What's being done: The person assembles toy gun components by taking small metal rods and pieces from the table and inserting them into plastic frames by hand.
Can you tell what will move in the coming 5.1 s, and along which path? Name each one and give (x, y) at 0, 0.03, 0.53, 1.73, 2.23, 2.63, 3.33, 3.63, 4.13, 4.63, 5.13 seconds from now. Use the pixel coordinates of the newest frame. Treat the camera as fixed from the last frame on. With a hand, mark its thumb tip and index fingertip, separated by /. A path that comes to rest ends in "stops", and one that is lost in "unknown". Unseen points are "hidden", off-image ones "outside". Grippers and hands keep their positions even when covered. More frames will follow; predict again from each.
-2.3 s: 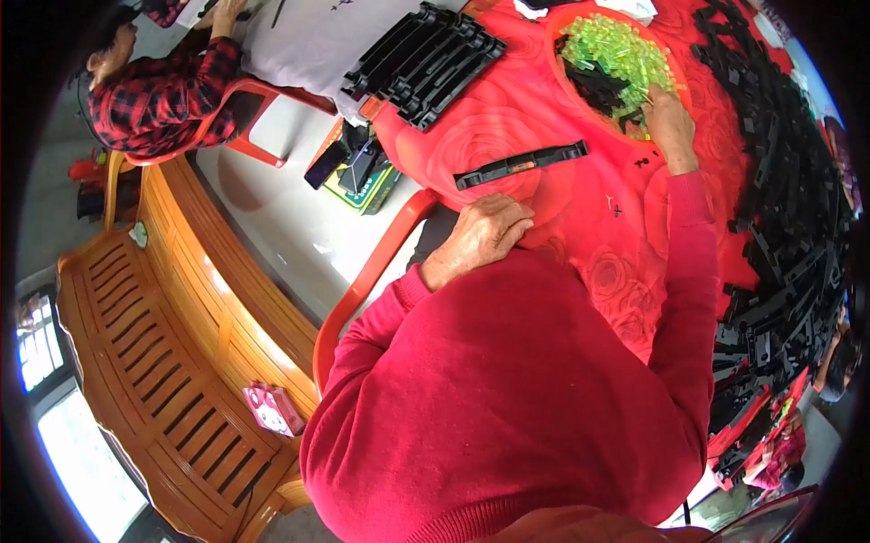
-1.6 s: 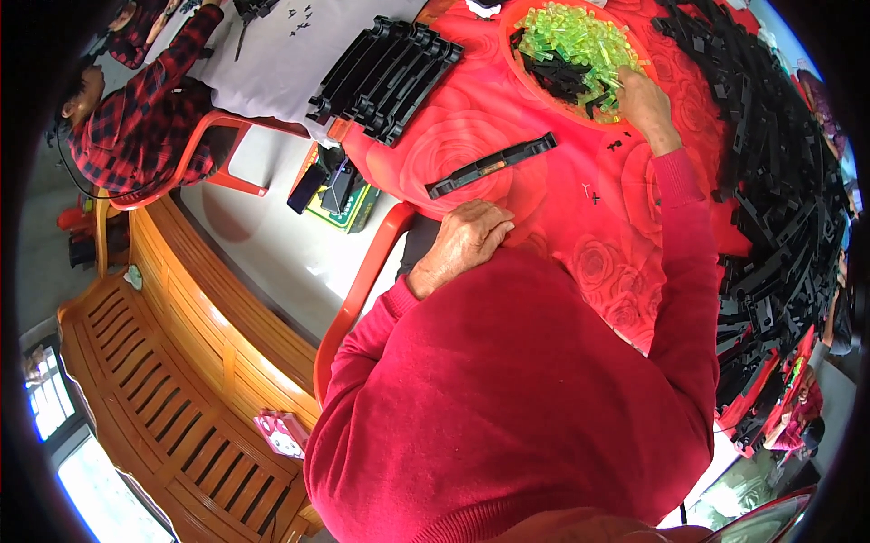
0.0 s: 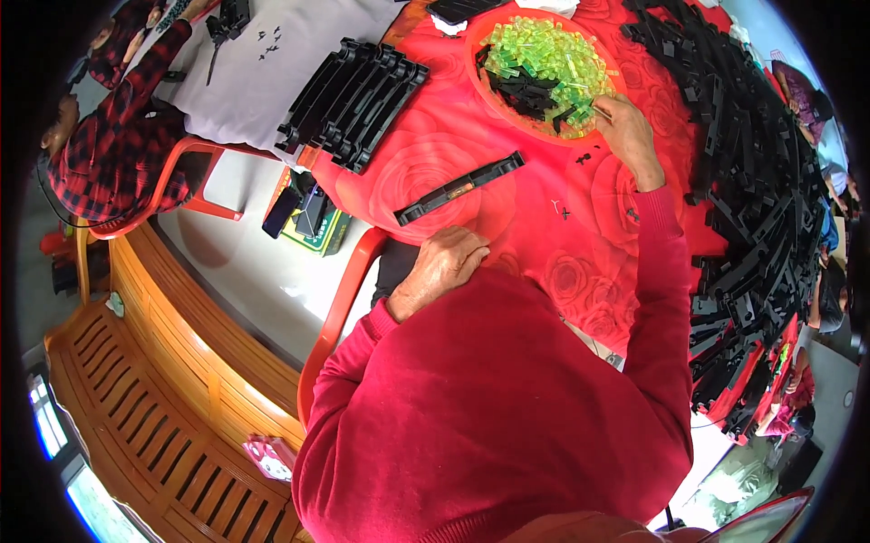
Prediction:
long black plastic frame: (459, 187) (459, 187) (459, 187) (469, 191) (469, 204) (470, 205) (469, 206) (471, 206) (468, 189) (462, 194) (462, 194)
small translucent green tube: hidden hidden (576, 106) (523, 161) (506, 165) stops
thin metal rod tool: (602, 113) (602, 113) (596, 115) (543, 169) (528, 170) (585, 154) (554, 120) (554, 119) (538, 160) (509, 214) (520, 219)
left hand: (484, 251)/(483, 243) (485, 252)/(484, 244) (484, 250)/(482, 243) (453, 213)/(454, 202) (456, 221)/(456, 212) (458, 224)/(455, 215) (460, 222)/(458, 212) (463, 221)/(460, 211) (470, 210)/(461, 201) (469, 219)/(470, 228) (473, 232)/(468, 234)
right hand: (596, 117)/(598, 107) (596, 116)/(598, 107) (588, 116)/(587, 103) (532, 169)/(537, 164) (520, 169)/(526, 159) (572, 152)/(576, 148) (566, 123)/(554, 118) (567, 122)/(562, 112) (519, 163)/(528, 155) (490, 225)/(494, 209) (493, 221)/(500, 212)

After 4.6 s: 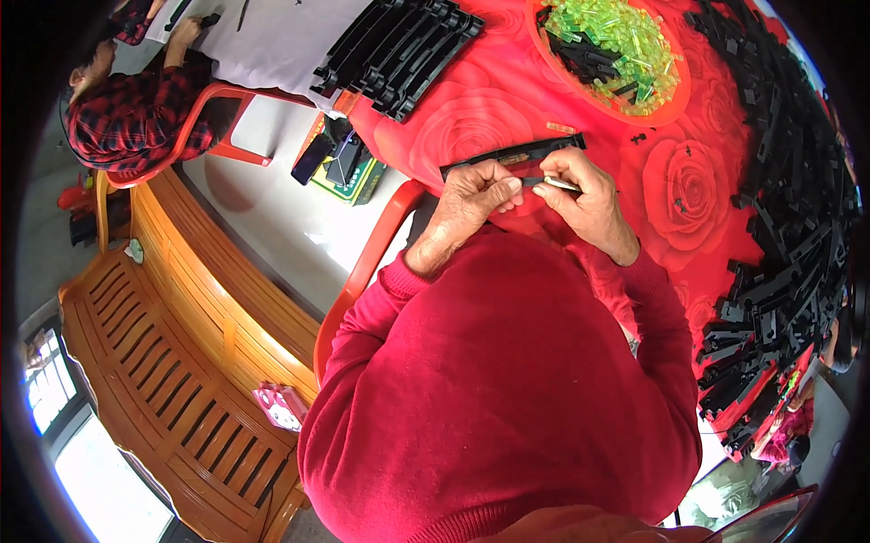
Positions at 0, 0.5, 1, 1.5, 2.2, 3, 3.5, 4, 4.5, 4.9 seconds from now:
long black plastic frame: (513, 155) (513, 155) (513, 155) (512, 157) (509, 158) (507, 158) (512, 165) (506, 176) (527, 170) (525, 169)
small flat black plastic insert: (533, 181) (528, 191) (522, 187) (517, 163) (517, 165) (512, 165) (512, 171) (508, 178) (530, 172) (531, 171)
thin metal rod tool: (560, 183) (571, 191) (558, 182) (558, 154) (559, 154) (545, 148) (543, 158) (532, 156) (555, 152) (562, 152)
left hand: (517, 182)/(516, 193) (520, 197)/(514, 198) (511, 197)/(502, 193) (489, 183)/(488, 168) (495, 184)/(498, 170) (492, 173)/(484, 163) (496, 172)/(485, 155) (497, 187)/(486, 187) (522, 185)/(520, 183) (520, 187)/(523, 178)
right hand: (538, 192)/(545, 176) (543, 188)/(551, 180) (534, 182)/(550, 187) (535, 157)/(548, 162) (534, 160)/(546, 166) (535, 157)/(545, 155) (528, 164)/(541, 159) (516, 162)/(534, 159) (536, 156)/(549, 151) (540, 153)/(552, 153)

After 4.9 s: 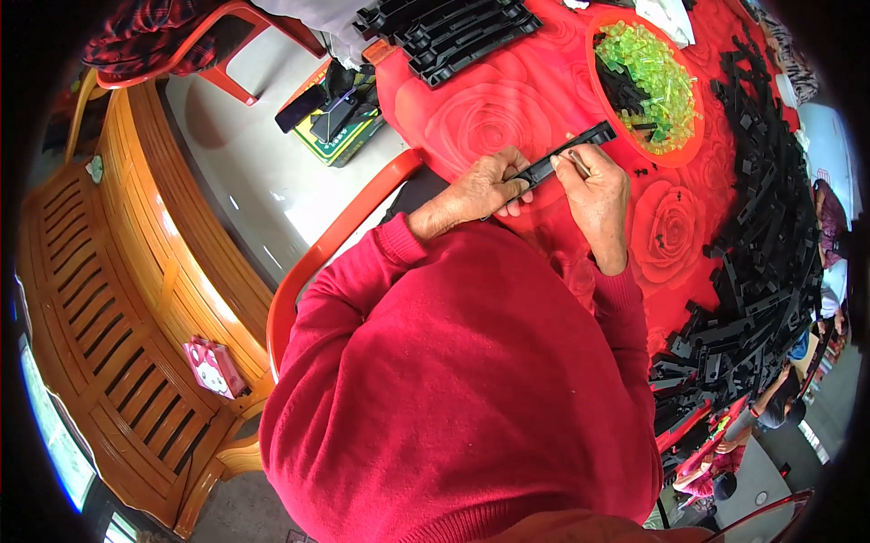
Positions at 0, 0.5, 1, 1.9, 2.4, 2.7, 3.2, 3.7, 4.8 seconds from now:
left hand: (525, 184)/(528, 177) (527, 180)/(534, 178) (530, 180)/(537, 176) (531, 173)/(534, 180) (530, 173)/(534, 180) (530, 171)/(532, 174) (530, 172)/(532, 176) (532, 169)/(526, 171) (536, 164)/(530, 168)

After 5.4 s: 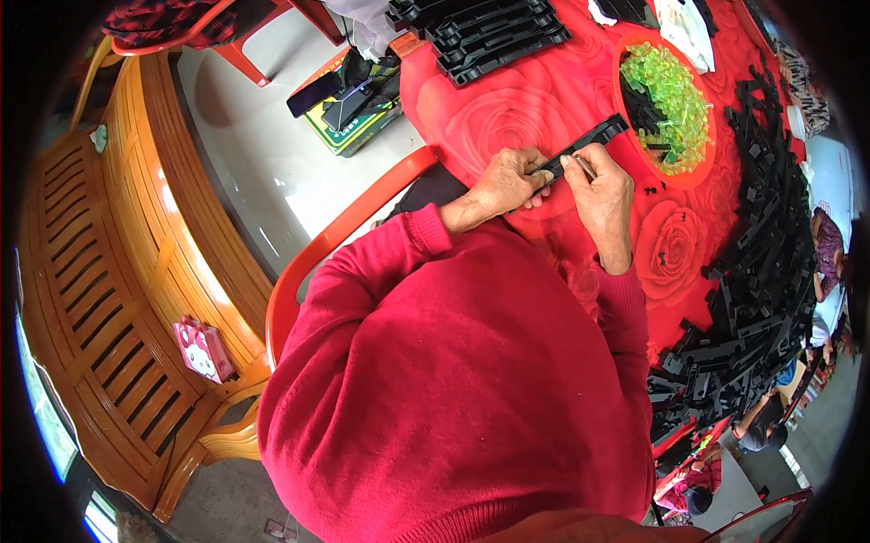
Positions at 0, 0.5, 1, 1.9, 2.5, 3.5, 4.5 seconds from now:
long black plastic frame: (556, 163) (554, 158) (555, 161) (558, 159) (557, 157) (571, 169) (572, 186)
small flat black plastic insert: (557, 168) (555, 163) (558, 165) (564, 171) (564, 167) (572, 179) (571, 192)
thin metal rod tool: (586, 167) (584, 157) (584, 154) (594, 172) (593, 167) (598, 185) (603, 195)
left hand: (549, 175)/(547, 178) (545, 172)/(548, 176) (545, 175)/(548, 179) (553, 174)/(544, 168) (552, 173)/(541, 162) (562, 183)/(548, 178) (564, 199)/(564, 195)
right hand: (565, 158)/(578, 164) (566, 146)/(575, 149) (571, 144)/(579, 153) (579, 161)/(587, 159) (577, 157)/(591, 159) (577, 169)/(592, 168) (585, 184)/(597, 177)

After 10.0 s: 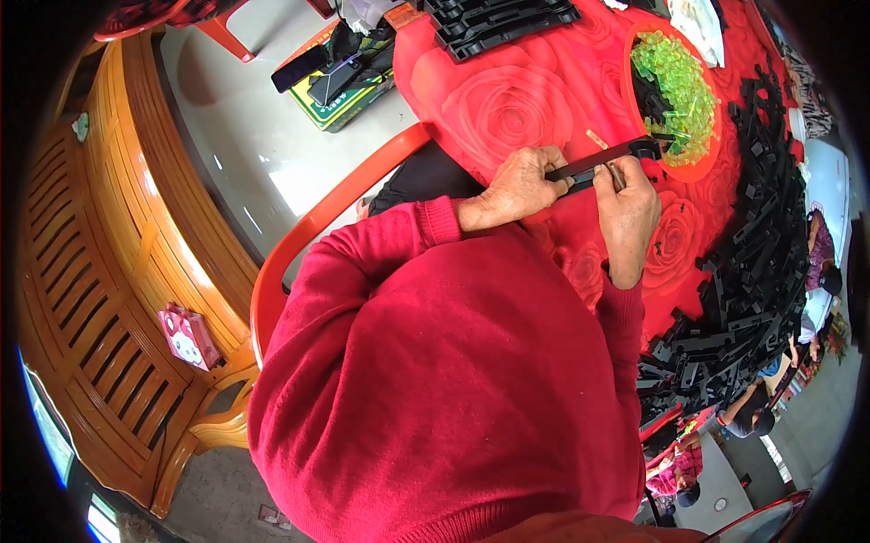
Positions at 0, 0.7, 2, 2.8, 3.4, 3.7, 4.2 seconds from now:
long black plastic frame: (578, 168) (575, 172) (553, 173) (536, 164) stops
small flat black plastic insert: (582, 176) (577, 181) (555, 177) (538, 165) (549, 166) stops
thin metal rod tool: (616, 176) (596, 202) (570, 195) (550, 187) (603, 194) (585, 191) (576, 194)
left hand: (564, 184)/(559, 177) (562, 186)/(558, 184) (542, 179)/(532, 181) (525, 165)/(515, 142) (530, 167)/(519, 146) stops
right hand: (601, 169)/(610, 168) (591, 198)/(587, 170) (565, 189)/(565, 171) (545, 182)/(548, 164) (582, 181)/(588, 162) (574, 187)/(574, 165) (564, 186)/(569, 164)

